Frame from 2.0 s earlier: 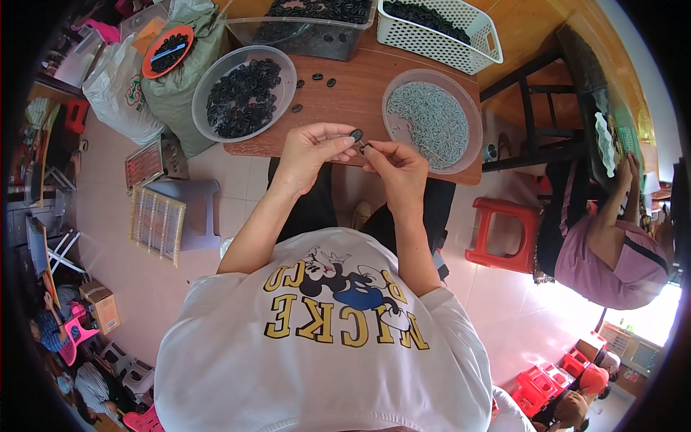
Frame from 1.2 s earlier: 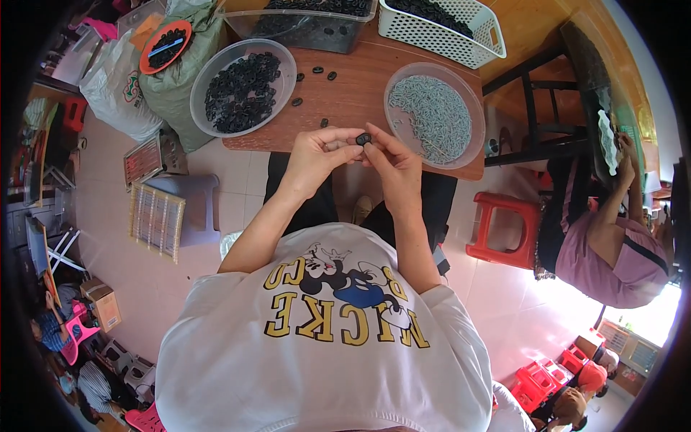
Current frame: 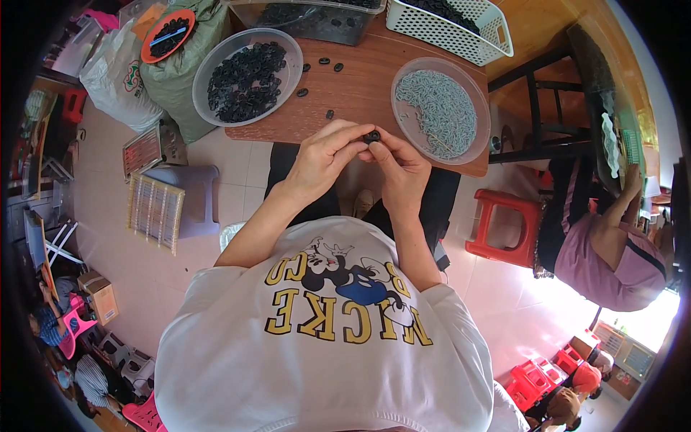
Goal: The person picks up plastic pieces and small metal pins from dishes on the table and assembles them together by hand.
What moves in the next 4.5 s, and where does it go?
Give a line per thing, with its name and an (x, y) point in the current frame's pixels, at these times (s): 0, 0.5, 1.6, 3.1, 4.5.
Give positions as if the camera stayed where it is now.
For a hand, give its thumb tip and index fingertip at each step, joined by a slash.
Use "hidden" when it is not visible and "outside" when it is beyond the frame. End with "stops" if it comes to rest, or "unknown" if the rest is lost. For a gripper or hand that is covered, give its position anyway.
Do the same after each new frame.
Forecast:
small black plastic insert: (329, 113) (329, 113) (345, 107) (403, 183) (469, 175)
left hand: (360, 147)/(370, 127) (365, 145)/(375, 129) (365, 72)/(366, 57) (417, 127)/(414, 122) (417, 138)/(421, 138)
right hand: (374, 146)/(377, 129) (379, 146)/(381, 130) (336, 119)/(333, 107) (391, 185)/(388, 180) (456, 178)/(461, 168)

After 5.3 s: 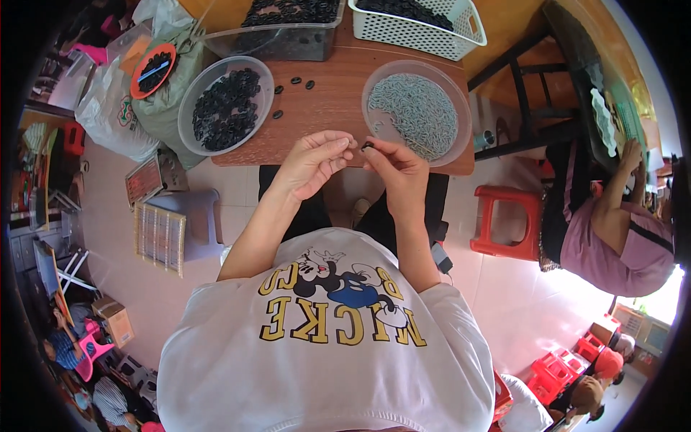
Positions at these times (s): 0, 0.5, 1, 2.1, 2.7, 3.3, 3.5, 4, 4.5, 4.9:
small black plastic insert: (367, 146) (342, 146) (345, 149) (349, 156) (344, 158) (345, 159) (343, 160) (345, 159) (341, 162) (339, 153)
left hand: (341, 141)/(348, 138) (327, 142)/(337, 143) (330, 146)/(338, 146) (333, 154)/(341, 154) (329, 153)/(340, 154) (329, 155)/(339, 155) (330, 154)/(339, 155) (330, 154)/(339, 155) (331, 160)/(338, 159) (328, 152)/(335, 152)
right hand: (370, 152)/(371, 139) (345, 153)/(346, 145) (348, 156)/(349, 148) (350, 164)/(351, 157) (347, 165)/(347, 158) (349, 165)/(348, 159) (346, 166)/(347, 158) (346, 166)/(347, 158) (345, 167)/(347, 161) (342, 160)/(342, 154)

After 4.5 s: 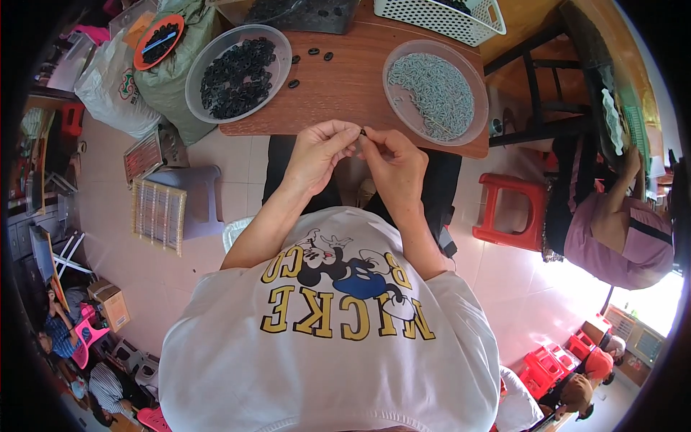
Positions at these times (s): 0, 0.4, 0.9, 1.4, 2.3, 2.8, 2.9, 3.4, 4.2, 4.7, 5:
small black plastic insert: (363, 132) (360, 124) (366, 122) (379, 125) (364, 110) hidden hidden hidden hidden hidden hidden
black oval plastic shell: (328, 56) (328, 56) (328, 56) (336, 69) (354, 100) (364, 107) (363, 109) (362, 114) (363, 122) (364, 127) (370, 135)
left hand: (352, 130)/(358, 130) (349, 123)/(355, 122) (348, 113)/(352, 114) (333, 58)/(332, 57) (343, 105)/(349, 97) (353, 112)/(359, 103) (352, 114)/(357, 104) (356, 130)/(360, 108) (354, 133)/(359, 115) (357, 136)/(362, 120) (366, 129)/(369, 126)
right hand: (367, 137)/(369, 131) (362, 131)/(363, 126) (367, 127)/(366, 124) (383, 129)/(382, 122) (368, 112)/(367, 106) (371, 115)/(368, 104) (370, 116)/(367, 102) (367, 124)/(365, 104) (366, 129)/(364, 116) (367, 134)/(365, 122) (370, 161)/(373, 144)

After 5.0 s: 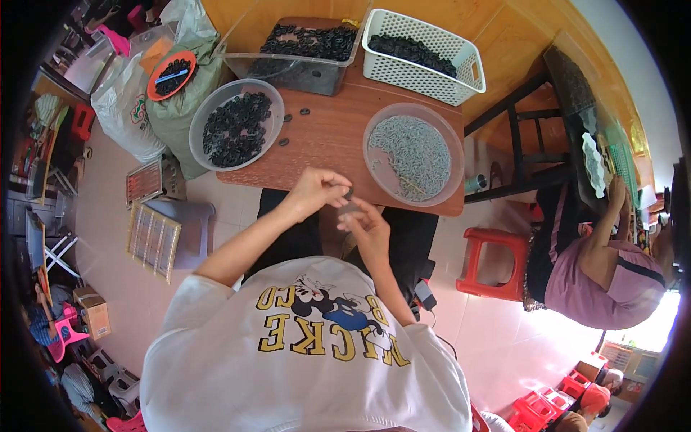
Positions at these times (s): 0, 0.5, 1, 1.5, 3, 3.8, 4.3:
black oval plastic shell: (304, 111) (304, 111) (307, 112) (335, 127) stops
small black plastic insert: hidden hidden hidden hidden hidden (314, 145) (339, 159)
left hand: (345, 188)/(349, 185) (349, 63)/(343, 61) (328, 134)/(311, 110) (351, 146)/(343, 128) (256, 125)/(255, 118) (308, 146)/(309, 142) (310, 141)/(314, 136)
right hand: (348, 217)/(352, 201) (353, 228)/(353, 218) (341, 233)/(339, 224) stops

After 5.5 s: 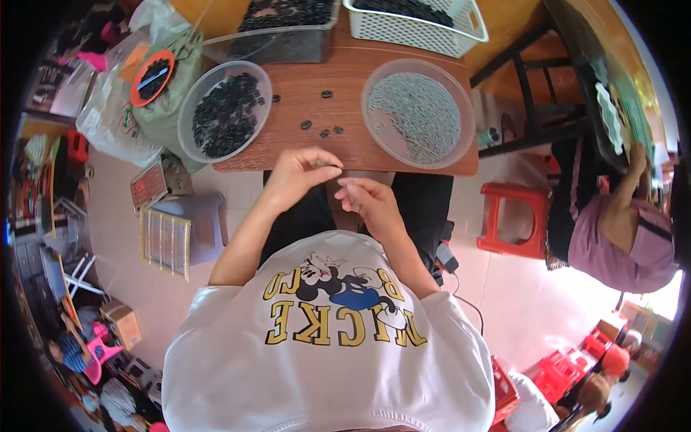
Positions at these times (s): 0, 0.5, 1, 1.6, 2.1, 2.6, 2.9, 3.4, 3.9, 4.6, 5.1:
black oval plastic shell: (306, 124) (306, 124) (306, 124) (306, 124) (306, 124) (306, 124) (306, 124) (306, 124) (309, 123) (321, 140) (333, 140)
small black plastic insert: (341, 170) (369, 193) (382, 197) (388, 197) (367, 164) (348, 164) (349, 173) (343, 171) (345, 168) (339, 150) (336, 158)
left hand: (334, 170)/(337, 165) (364, 190)/(372, 186) (402, 150)/(405, 145) (409, 148)/(414, 145) (347, 157)/(353, 153) (332, 164)/(336, 151) (335, 173)/(338, 157) (328, 169)/(331, 157) (309, 128)/(306, 115) (311, 145)/(320, 130) (321, 141)/(328, 131)
right hand: (352, 189)/(342, 184) (376, 190)/(367, 187) (387, 201)/(380, 190) (393, 200)/(388, 191) (369, 174)/(369, 159) (351, 174)/(351, 162) (352, 182)/(354, 173) (345, 178)/(347, 168) (347, 174)/(347, 166) (340, 156)/(341, 148) (341, 160)/(341, 155)

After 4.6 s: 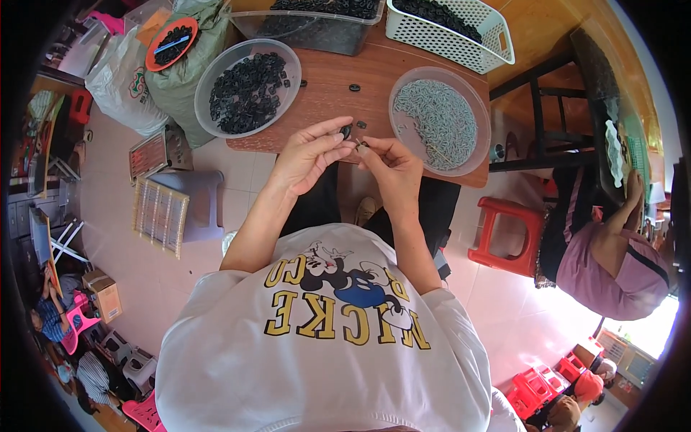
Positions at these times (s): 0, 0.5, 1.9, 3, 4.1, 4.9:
black oval plastic shell: (345, 132) (359, 134) (359, 149) (366, 157) hidden hidden
small black plastic insert: (361, 124) (361, 124) (361, 124) (361, 124) (360, 124) (387, 205)
left hand: (337, 135)/(346, 121) (348, 133)/(354, 124) (351, 162)/(356, 143) (355, 157)/(360, 148) (298, 70)/(298, 61) (409, 123)/(412, 120)
right hand: (364, 150)/(365, 143) (364, 155)/(364, 150) (365, 160)/(365, 140) (367, 168)/(369, 151) (363, 126)/(368, 121) (387, 210)/(390, 205)

